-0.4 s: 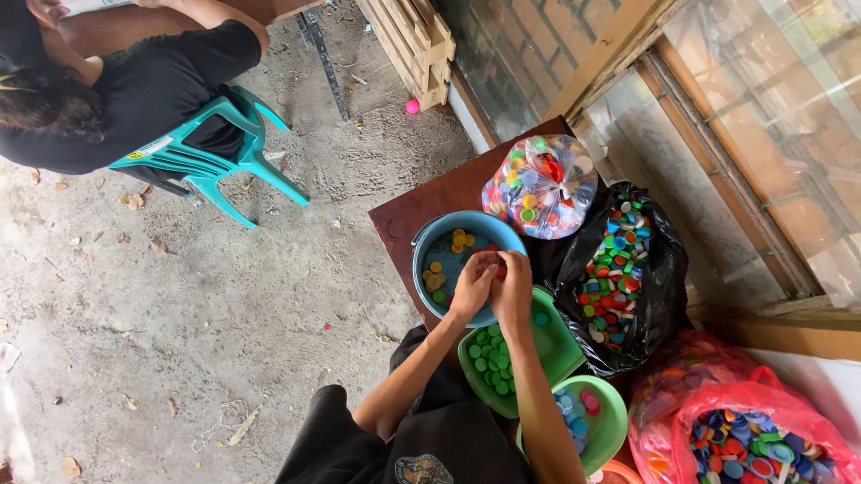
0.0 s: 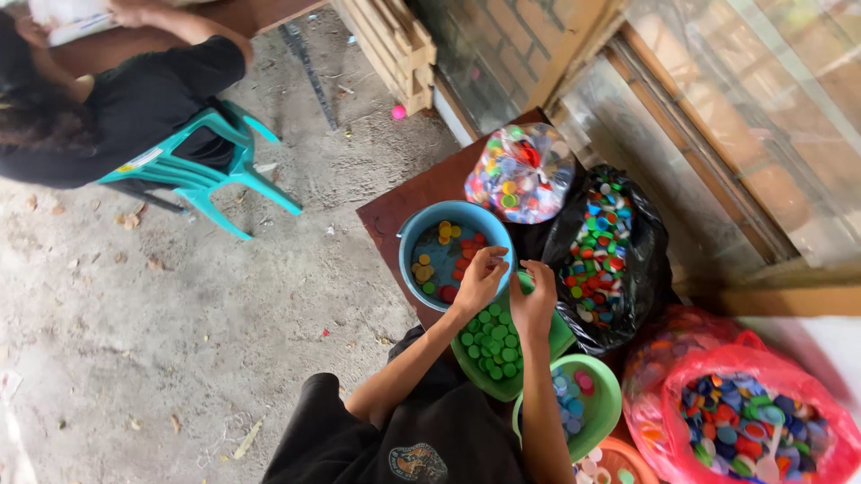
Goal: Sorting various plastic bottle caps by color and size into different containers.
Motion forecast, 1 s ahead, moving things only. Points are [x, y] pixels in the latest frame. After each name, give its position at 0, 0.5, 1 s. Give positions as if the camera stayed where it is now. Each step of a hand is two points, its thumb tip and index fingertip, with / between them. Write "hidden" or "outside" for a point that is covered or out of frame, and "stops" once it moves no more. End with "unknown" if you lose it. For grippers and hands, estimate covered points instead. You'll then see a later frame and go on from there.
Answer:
left hand: [506, 265]/[505, 251] [583, 301]/[590, 290] [720, 396]/[738, 389]
right hand: [514, 274]/[522, 262] [599, 313]/[619, 306] [729, 421]/[756, 424]

